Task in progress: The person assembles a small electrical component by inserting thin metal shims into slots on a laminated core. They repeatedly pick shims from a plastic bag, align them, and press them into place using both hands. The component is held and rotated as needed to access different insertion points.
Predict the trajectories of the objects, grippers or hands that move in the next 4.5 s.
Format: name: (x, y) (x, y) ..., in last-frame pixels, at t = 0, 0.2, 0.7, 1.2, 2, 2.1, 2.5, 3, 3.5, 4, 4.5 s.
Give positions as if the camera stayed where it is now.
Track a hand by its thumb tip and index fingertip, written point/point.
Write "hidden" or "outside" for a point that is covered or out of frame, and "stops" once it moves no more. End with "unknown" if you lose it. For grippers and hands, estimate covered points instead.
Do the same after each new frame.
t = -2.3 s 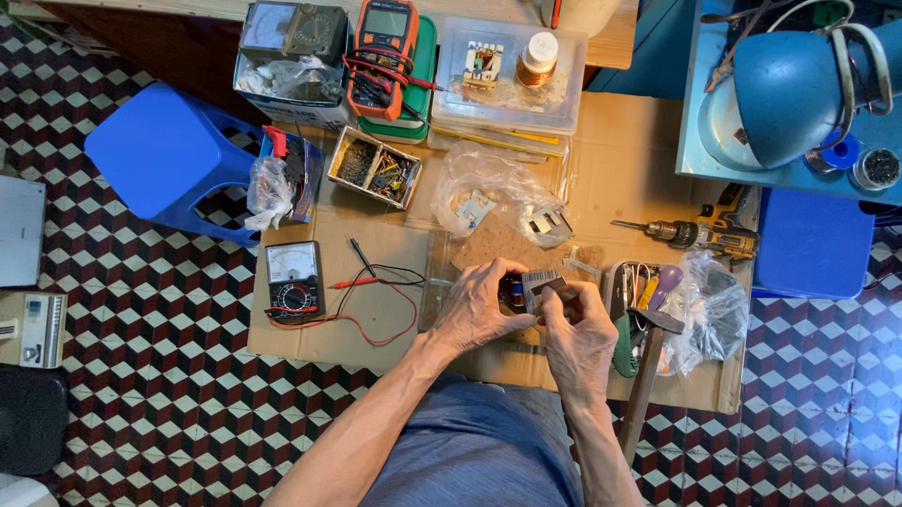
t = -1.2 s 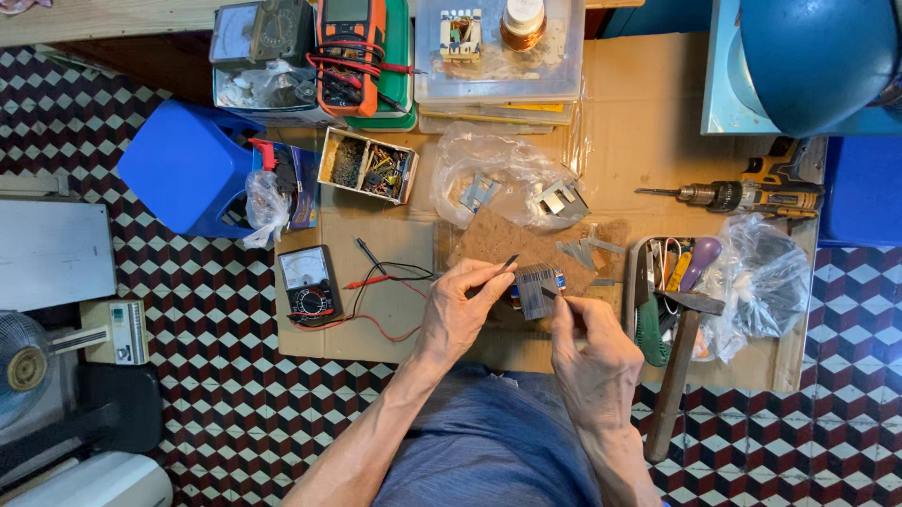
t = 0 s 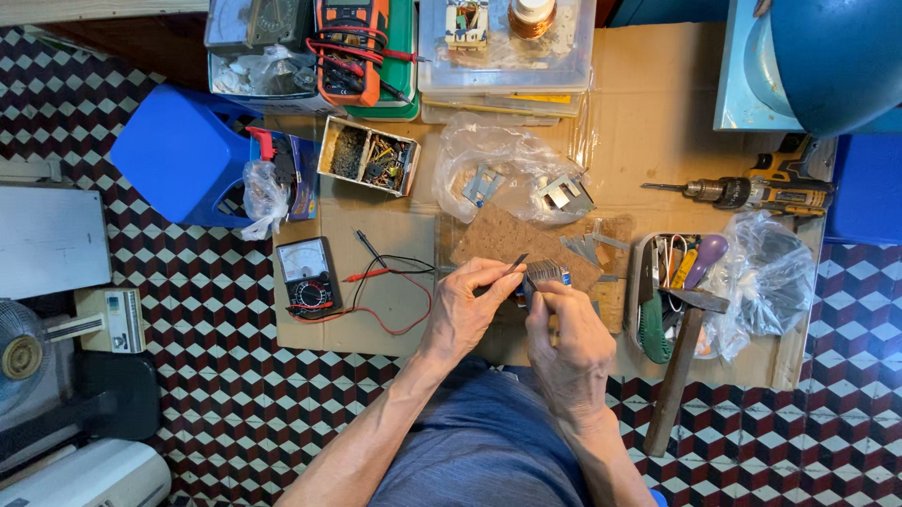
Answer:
small laminated transformer core: (544, 283) (544, 283) (544, 283) (537, 274) (514, 281) (510, 278) (534, 288) (545, 290) stops
thin gray metal shim: (516, 263) (516, 264) (516, 265) (520, 271) (492, 258) (489, 259) (527, 328) (561, 301) (553, 299) (551, 287) (537, 285)
left hand: (515, 281)/(519, 267) (515, 281)/(519, 269) (516, 281)/(520, 271) (513, 281)/(518, 263) (490, 277)/(491, 269) (485, 278)/(488, 269) (518, 349)/(525, 335) (526, 285)/(525, 262) (525, 281)/(525, 258) (510, 277)/(519, 268) (514, 285)/(516, 269)
right hand: (538, 298)/(546, 295) (524, 310)/(530, 306) (525, 309)/(533, 305) (523, 284)/(532, 289) (522, 278)/(532, 288) (518, 275)/(529, 287) (538, 338)/(540, 323) (560, 314)/(571, 307) (554, 315)/(561, 307) (559, 301)/(563, 291) (547, 301)/(552, 291)

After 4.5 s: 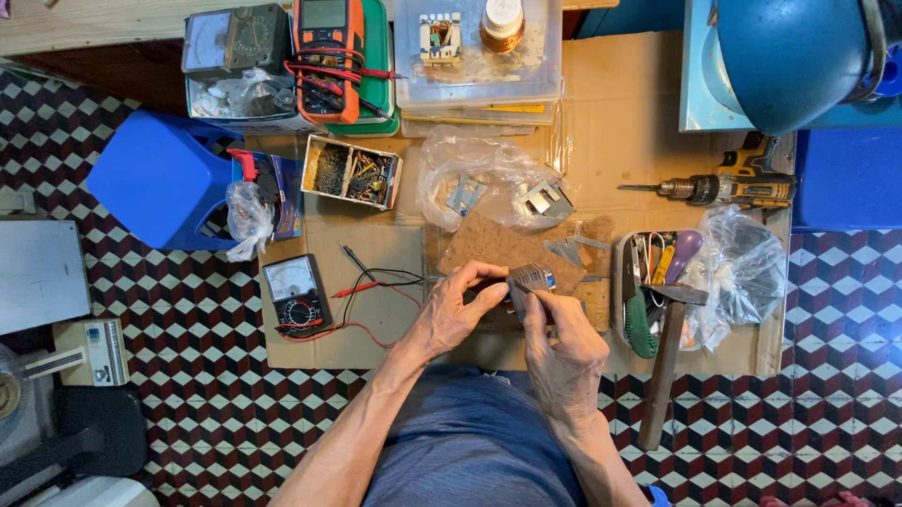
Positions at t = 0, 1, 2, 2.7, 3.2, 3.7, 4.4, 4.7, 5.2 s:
thin gray metal shim: hidden hidden hidden hidden hidden (586, 280) (558, 295) (539, 291) (538, 292)
left hand: (501, 289)/(502, 273) (503, 289)/(504, 274) (502, 291)/(502, 268) (525, 294)/(518, 279) (524, 293)/(514, 277) (511, 284)/(510, 274) (513, 292)/(510, 276) (513, 290)/(509, 276) (513, 281)/(515, 274)
right hand: (533, 302)/(537, 293) (533, 301)/(537, 293) (506, 292)/(516, 303) (622, 308)/(618, 309) (588, 291)/(590, 276) (586, 288)/(593, 277) (572, 302)/(575, 287) (553, 299)/(552, 286) (551, 299)/(552, 286)

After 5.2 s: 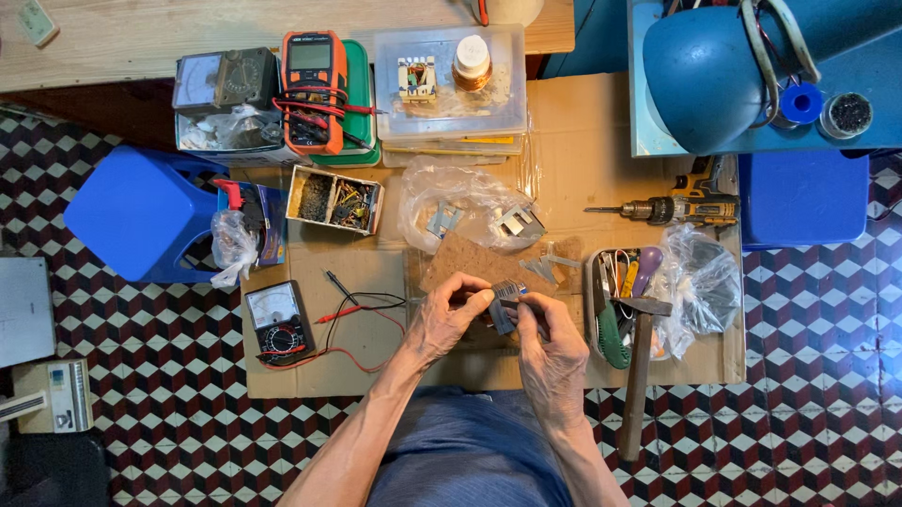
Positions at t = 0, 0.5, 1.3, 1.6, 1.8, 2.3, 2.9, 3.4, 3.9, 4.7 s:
thin gray metal shim: (510, 304) (509, 304) (497, 303) (497, 304) (497, 304) (488, 307) (490, 309) hidden hidden hidden
left hand: (488, 296)/(490, 291) (498, 342)/(480, 287) (497, 339)/(480, 292) (499, 340)/(478, 293) (499, 337)/(479, 293) (497, 331)/(478, 293) (493, 329)/(477, 292) (490, 330)/(477, 288) (497, 335)/(480, 287) (501, 338)/(485, 290)
right hand: (523, 309)/(523, 298) (519, 314)/(526, 310) (510, 314)/(518, 309) (507, 315)/(515, 311) (505, 318)/(511, 312) (496, 325)/(502, 316) (491, 328)/(500, 321) (486, 311)/(493, 314) (488, 305)/(495, 302) (491, 294)/(507, 344)

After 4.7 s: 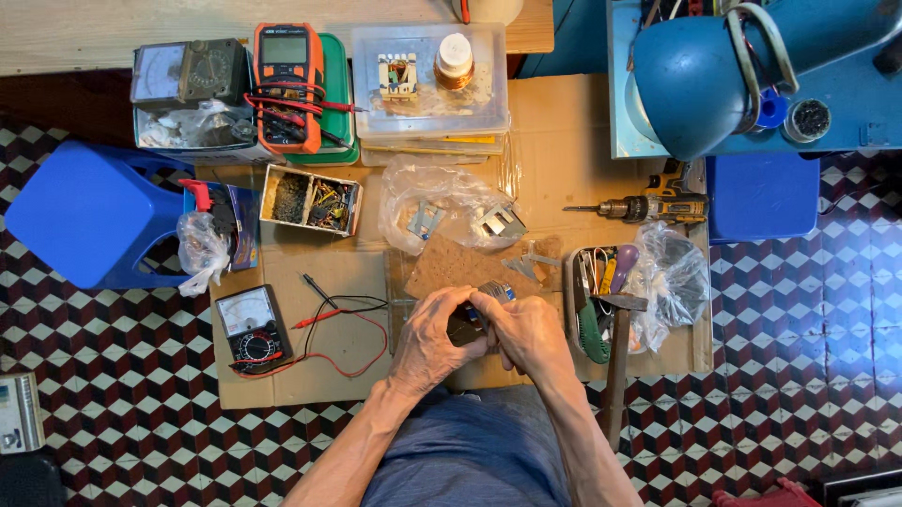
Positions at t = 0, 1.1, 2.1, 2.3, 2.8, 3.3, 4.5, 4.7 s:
thin gray metal shim: hidden (537, 281) (503, 314) (498, 310) (488, 303) (482, 308) hidden hidden
right hand: (479, 295)/(495, 344) (538, 284)/(539, 286) (506, 323)/(515, 318) (507, 322)/(513, 314) (501, 315)/(506, 307) (488, 320)/(492, 314) (474, 294)/(491, 339) (538, 287)/(527, 320)

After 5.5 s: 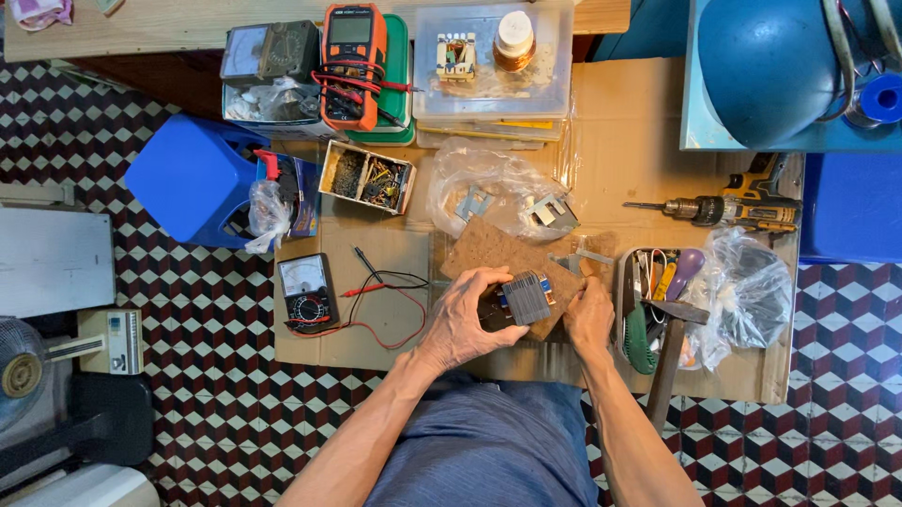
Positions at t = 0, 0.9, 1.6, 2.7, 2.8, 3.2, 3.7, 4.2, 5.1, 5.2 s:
thin gray metal shim: (575, 265) (649, 310) (674, 343) (531, 284) (529, 283) (528, 284) (524, 284) hidden hidden hidden
thin gray metal shim: hidden (600, 307) (436, 297) hidden hidden hidden hidden hidden hidden hidden
left hand: (521, 332)/(506, 278) (511, 334)/(508, 255) (434, 286)/(453, 274) (512, 291)/(516, 269) (512, 292)/(515, 273) (513, 291)/(514, 274) (515, 295)/(519, 268) stops
right hand: (576, 286)/(583, 281) (630, 323)/(635, 320) (652, 346)/(658, 343) (541, 292)/(543, 297) (538, 294)/(540, 297) (539, 294)/(542, 296) (521, 288)/(531, 298) (522, 287)/(530, 298) (531, 271)/(531, 272) (531, 275)/(531, 273)

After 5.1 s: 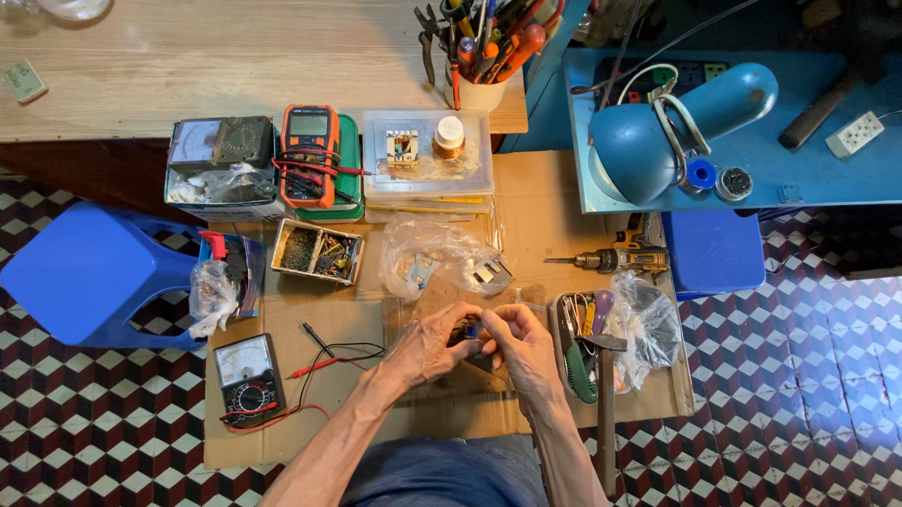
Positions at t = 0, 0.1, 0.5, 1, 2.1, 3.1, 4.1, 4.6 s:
small laminated transformer core: (476, 332) (476, 332) (477, 334) (474, 334) (487, 347) stops
thin gray metal shim: hidden hidden hidden hidden (524, 379) (502, 347) stops
left hand: (479, 345)/(478, 316) (479, 344)/(479, 316) (479, 346)/(479, 317) (479, 343)/(479, 319) (476, 381)/(463, 309) (479, 337)/(478, 321) (467, 314)/(465, 306) (459, 308)/(463, 320)
right hand: (489, 316)/(488, 318) (489, 319)/(487, 320) (492, 314)/(491, 323) (484, 320)/(480, 334) (525, 380)/(517, 380) (498, 359)/(498, 360) (498, 354)/(498, 352) (497, 353)/(498, 351)

